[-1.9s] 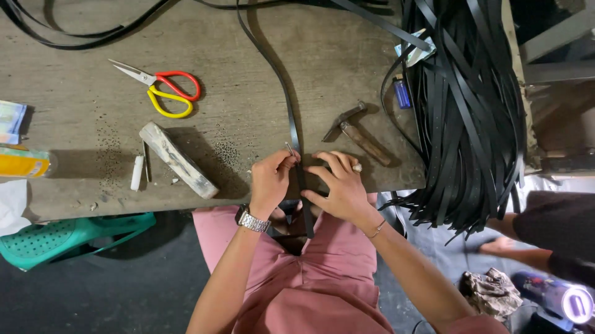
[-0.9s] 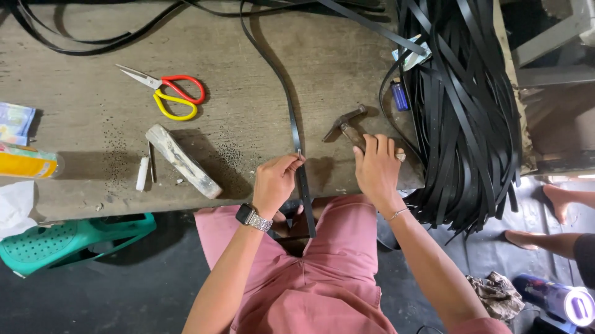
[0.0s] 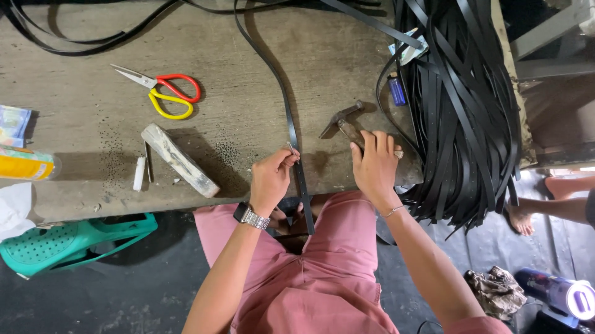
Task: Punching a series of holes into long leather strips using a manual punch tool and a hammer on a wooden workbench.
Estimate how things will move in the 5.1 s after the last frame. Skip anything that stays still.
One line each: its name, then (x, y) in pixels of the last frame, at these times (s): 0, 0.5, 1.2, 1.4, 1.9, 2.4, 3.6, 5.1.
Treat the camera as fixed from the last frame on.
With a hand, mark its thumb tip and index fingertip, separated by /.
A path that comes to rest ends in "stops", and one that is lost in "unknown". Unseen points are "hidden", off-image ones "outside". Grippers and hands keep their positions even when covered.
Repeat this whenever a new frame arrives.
wooden-handled hammer: (354, 134) (358, 132) (329, 153) (347, 141) (348, 135) stops
right hand: (352, 145)/(362, 134) (359, 145)/(365, 150) (331, 174)/(343, 172) (348, 159)/(358, 159) (310, 175)/(306, 152) (303, 191)/(305, 164) (350, 147)/(359, 133) (309, 170)/(305, 150)

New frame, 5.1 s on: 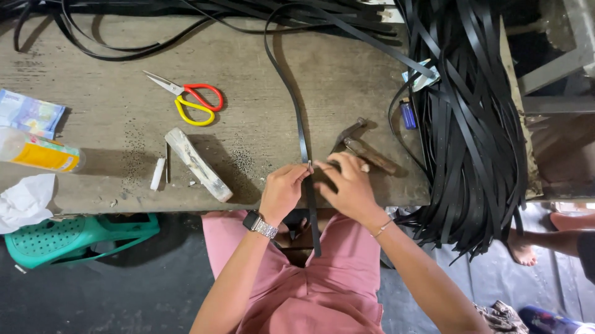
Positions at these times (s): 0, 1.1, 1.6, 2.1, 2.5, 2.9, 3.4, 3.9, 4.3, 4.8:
wooden-handled hammer: (362, 148) (362, 148) (357, 150) (334, 166) (334, 168) (361, 145) stops
thin metal hole punch: (310, 167) (299, 162) (305, 165) (309, 170) (307, 171) (306, 167) (291, 152) (294, 155) stops
left hand: (307, 171)/(310, 174) (297, 166)/(305, 170) (301, 169)/(309, 172) (303, 171)/(307, 174) (303, 170)/(308, 173) (302, 169)/(309, 172) (292, 157)/(298, 161) (295, 159)/(300, 163) stops
right hand: (320, 184)/(317, 165) (312, 197)/(314, 177) (359, 164)/(369, 152) (336, 185)/(347, 184) (337, 185)/(351, 191) (362, 159)/(369, 145) (310, 189)/(311, 170) (318, 189)/(311, 168) (314, 185)/(312, 167) (308, 199)/(310, 179)

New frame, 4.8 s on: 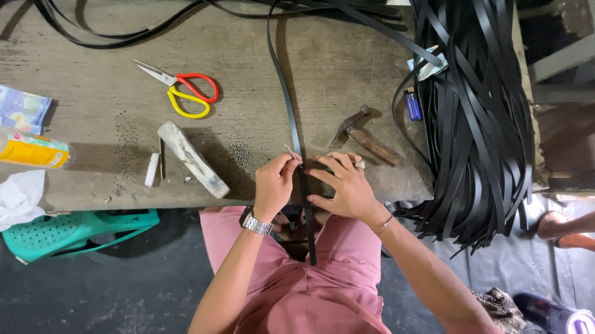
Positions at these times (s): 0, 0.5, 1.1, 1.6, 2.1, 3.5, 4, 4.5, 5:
wooden-handled hammer: (363, 138) (363, 138) (363, 138) (362, 139) (328, 166) (363, 136) stops
thin metal hole punch: (293, 154) (296, 156) (297, 157) (303, 162) (305, 166) (289, 151) (290, 154) (289, 154) (294, 157)
right hand: (309, 195)/(311, 174) (306, 195)/(311, 174) (306, 195)/(312, 174) (364, 150)/(376, 137) (331, 186)/(343, 177) (305, 192)/(305, 167) (302, 194)/(309, 170) stops

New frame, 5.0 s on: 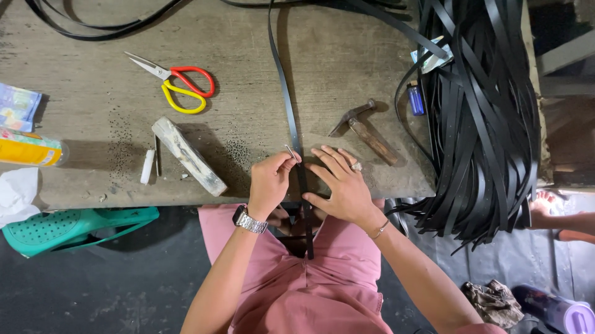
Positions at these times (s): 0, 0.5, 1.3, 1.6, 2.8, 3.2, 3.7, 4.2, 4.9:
wooden-handled hammer: (363, 132) (363, 132) (326, 163) (365, 164) (360, 131) (360, 131) (360, 131) (360, 131) (346, 147)
thin metal hole punch: (293, 154) (297, 156) (303, 162) (302, 162) (291, 148) (283, 149) (290, 153) (294, 155) (300, 159)
right hand: (302, 195)/(308, 167) (301, 195)/(309, 166) (332, 185)/(342, 167) (352, 183)/(367, 160) (301, 183)/(306, 159) (301, 193)/(307, 165) (301, 195)/(308, 167) (301, 193)/(308, 165) (345, 168)/(359, 173)

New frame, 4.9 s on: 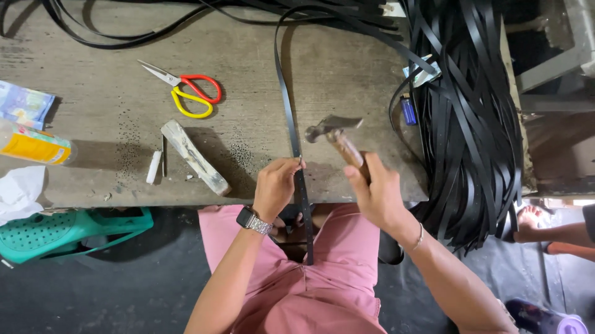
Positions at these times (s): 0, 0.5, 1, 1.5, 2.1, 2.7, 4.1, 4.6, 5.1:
wooden-handled hammer: (346, 148) (341, 162) (362, 133) (360, 134) (360, 134) (360, 134) (330, 162) (361, 137) (351, 138)
thin metal hole punch: (301, 162) (303, 164) (303, 162) (280, 147) (292, 155) (295, 156) (303, 166) (303, 162) (294, 154)
left hand: (294, 166)/(302, 169) (298, 166)/(303, 170) (298, 166)/(304, 170) (282, 153)/(291, 156) (294, 159)/(300, 166) (296, 159)/(301, 166) (295, 166)/(298, 172) (299, 166)/(304, 171) (293, 161)/(299, 165)
right hand: (344, 169)/(358, 175) (340, 182)/(355, 188) (364, 150)/(372, 136) (302, 185)/(304, 163) (304, 193)/(309, 172) (304, 194)/(309, 172) (336, 185)/(351, 187) (364, 155)/(369, 137) (297, 183)/(304, 162)

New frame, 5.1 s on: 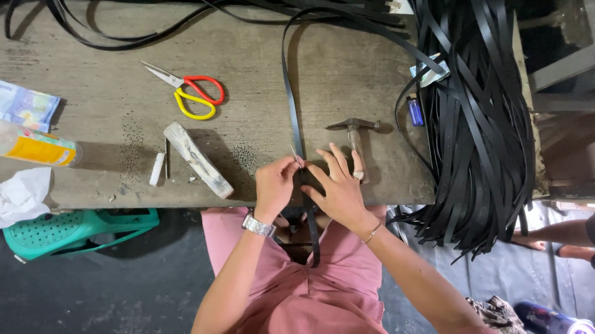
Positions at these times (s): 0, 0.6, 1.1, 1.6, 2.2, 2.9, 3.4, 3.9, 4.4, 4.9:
wooden-handled hammer: (355, 141) (355, 141) (355, 141) (355, 141) (361, 143) (340, 157) (366, 141) stops
thin metal hole punch: (297, 157) (293, 157) (295, 157) (302, 162) (304, 165) (304, 166) (306, 162) (269, 161) (297, 229) (280, 234)
long black leather strip: (288, 83) (288, 83) (288, 84) (288, 84) (288, 84) (288, 84) (288, 84) (288, 84) (292, 112) (301, 115)
left hand: (296, 163)/(302, 167) (292, 162)/(301, 166) (295, 161)/(302, 166) (297, 164)/(304, 170) (296, 166)/(304, 171) (297, 166)/(301, 175) (296, 167)/(303, 172) (278, 170)/(283, 167) (302, 243)/(303, 248) (279, 243)/(283, 252)
right hand: (300, 186)/(307, 165) (303, 195)/(308, 176) (302, 195)/(308, 176) (326, 181)/(327, 180) (362, 162)/(369, 163) (346, 178)/(357, 178) (314, 179)/(320, 157) (305, 189)/(316, 163) (312, 190)/(315, 161) (307, 204)/(318, 175)

